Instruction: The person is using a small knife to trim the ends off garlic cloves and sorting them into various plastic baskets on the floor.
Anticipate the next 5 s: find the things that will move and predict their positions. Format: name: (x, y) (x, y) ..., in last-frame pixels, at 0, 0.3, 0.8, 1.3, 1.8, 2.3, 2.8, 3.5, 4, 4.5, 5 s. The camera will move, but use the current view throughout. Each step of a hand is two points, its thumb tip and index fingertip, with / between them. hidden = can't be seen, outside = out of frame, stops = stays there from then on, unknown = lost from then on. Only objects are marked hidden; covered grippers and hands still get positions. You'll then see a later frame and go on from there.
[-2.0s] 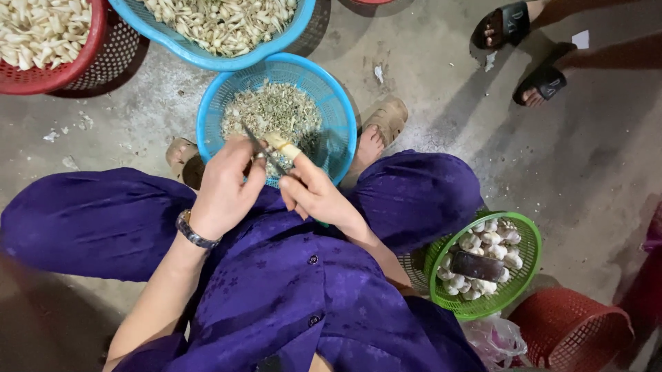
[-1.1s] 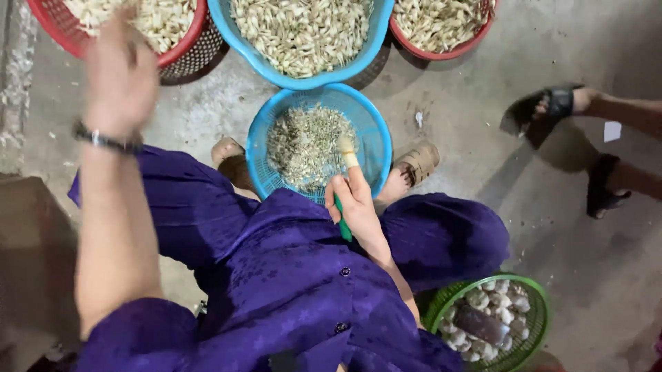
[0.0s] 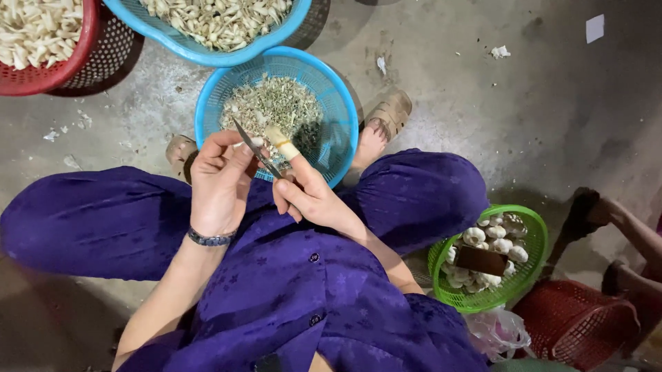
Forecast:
small green-handled knife: (273, 169) (283, 173) (275, 170) (276, 170) (273, 174) (276, 173) (276, 172) (278, 173) (278, 174) (283, 175) (294, 169)
garlic clove: (251, 143) (253, 148) (247, 152) (245, 158) (251, 151) (260, 146) (257, 147) (262, 146) (261, 153) (259, 149) (257, 149)
left hand: (248, 147)/(244, 138) (255, 152)/(248, 144) (253, 155)/(242, 149) (258, 161)/(248, 155) (254, 158)/(243, 147) (250, 156)/(248, 141) (248, 155)/(245, 137) (254, 157)/(249, 144) (255, 158)/(249, 149) (253, 154)/(249, 144) (249, 147)/(250, 139)
right hand: (282, 183)/(275, 136) (289, 177)/(275, 137) (284, 185)/(273, 143) (285, 182)/(275, 144) (284, 189)/(272, 144) (285, 185)/(276, 136) (285, 185)/(274, 142) (286, 185)/(277, 137) (286, 186)/(272, 146) (289, 184)/(278, 136) (295, 169)/(287, 128)

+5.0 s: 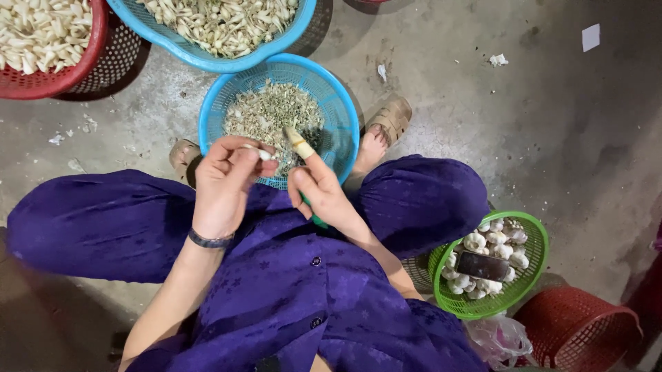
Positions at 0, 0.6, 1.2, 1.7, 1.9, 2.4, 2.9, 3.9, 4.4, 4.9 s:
small green-handled knife: (296, 173) (302, 169) (314, 149) (312, 151) (300, 159) (307, 167) (285, 183) stops
garlic clove: hidden hidden hidden (213, 8) (246, 68) (281, 138) (251, 158) (250, 161) (251, 165) (263, 160)
left hand: (252, 151)/(253, 142) (254, 156)/(258, 145) (243, 29)/(242, 17) (214, 18)/outside (238, 73)/(235, 59) (245, 151)/(257, 136) (266, 161)/(263, 154) (258, 165)/(255, 156) (257, 171)/(253, 162) (257, 165)/(254, 157)
right hand: (297, 173)/(290, 132) (296, 167)/(293, 131) (314, 158)/(314, 132) (312, 155)/(313, 126) (301, 166)/(301, 128) (312, 175)/(302, 135) (288, 193)/(285, 146) (292, 194)/(282, 153) (295, 192)/(282, 156) (293, 191)/(287, 144)

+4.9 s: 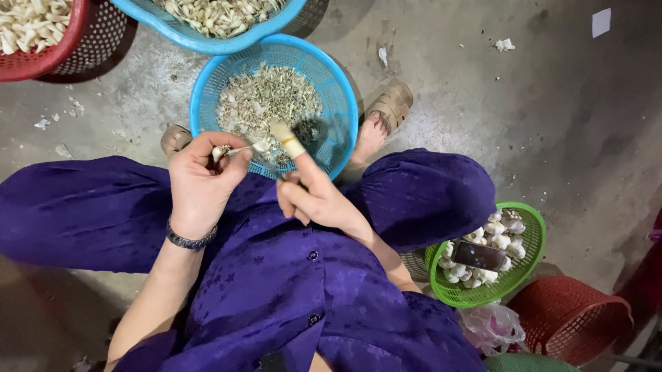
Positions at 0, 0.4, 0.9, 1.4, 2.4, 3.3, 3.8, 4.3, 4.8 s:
small green-handled knife: (282, 173) (293, 170) (280, 168) (290, 171) (301, 170) (271, 171) stops
left hand: (248, 154)/(244, 145) (252, 157)/(247, 148) (254, 151)/(247, 140) (256, 143)/(252, 137) (75, 75)/(39, 35) (245, 160)/(250, 154) (248, 166)/(250, 161) (247, 160)/(255, 161) (246, 160)/(255, 164)
right hand: (286, 182)/(279, 132) (297, 172)/(286, 131) (289, 179)/(277, 132) (291, 172)/(278, 130) (295, 164)/(293, 123) (276, 183)/(263, 140) (275, 183)/(263, 142) (279, 183)/(271, 131) (281, 187)/(268, 143)

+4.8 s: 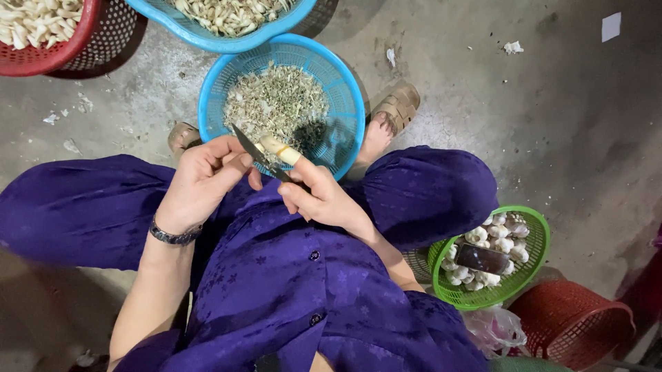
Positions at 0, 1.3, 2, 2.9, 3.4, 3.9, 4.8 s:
small green-handled knife: (278, 173) (284, 172) (277, 176) (294, 167) (293, 161) (281, 173) (291, 173)
left hand: (252, 158)/(261, 162) (253, 161)/(264, 162) (257, 168)/(266, 170) (250, 168)/(259, 178) (244, 162)/(260, 178) (249, 165)/(260, 191) (247, 166)/(252, 188)
right hand: (285, 186)/(273, 142) (288, 179)/(276, 133) (287, 187)/(280, 137) (297, 171)/(283, 132) (298, 175)/(285, 134) (290, 186)/(275, 145) (297, 183)/(278, 147)

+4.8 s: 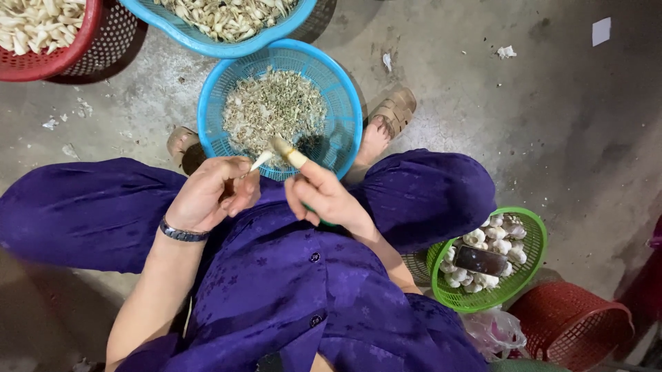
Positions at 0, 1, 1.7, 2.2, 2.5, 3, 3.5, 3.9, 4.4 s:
garlic clove: (263, 158) (262, 156) (268, 164) (272, 160) (276, 160) (276, 158) (276, 156) (275, 161) (272, 153)
left hand: (248, 166)/(253, 188) (247, 168)/(249, 193) (253, 173)/(255, 195) (251, 174)/(258, 188) (254, 174)/(259, 191) (254, 163)/(259, 173) (253, 164)/(256, 175) (255, 159)/(255, 172) (257, 155)/(259, 161)

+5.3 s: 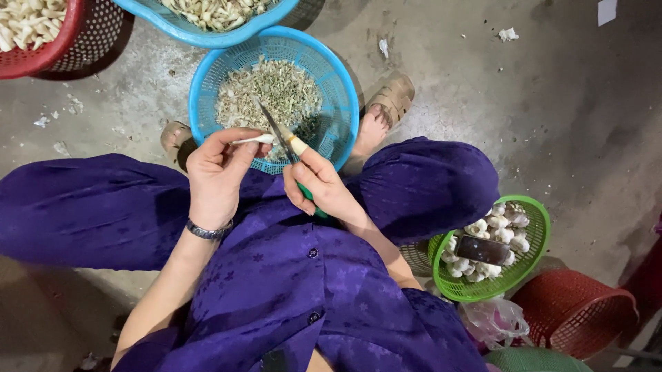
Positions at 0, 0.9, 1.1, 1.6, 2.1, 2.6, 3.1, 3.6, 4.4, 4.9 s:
small green-handled knife: (293, 158) (281, 161) (305, 163) (302, 126) (288, 85) (276, 119) (267, 115) (269, 110) (267, 113) (265, 115)
garlic clove: hidden hidden hidden hidden hidden (220, 58) (244, 86) (253, 86) (252, 86) (257, 77)
left hand: (254, 144)/(256, 133) (260, 153)/(255, 155) (159, 111)/(176, 84) outside outside (219, 63)/(220, 47) (241, 94)/(235, 82) (251, 96)/(242, 85) (252, 95)/(244, 80) (246, 87)/(238, 76)
right hand: (298, 167)/(284, 131) (285, 166)/(278, 129) (299, 154)/(297, 119) (313, 152)/(302, 113) (284, 82)/(283, 47) (276, 118)/(278, 67) (273, 128)/(262, 84) (278, 126)/(270, 78) (273, 125)/(267, 73) (271, 129)/(270, 78)

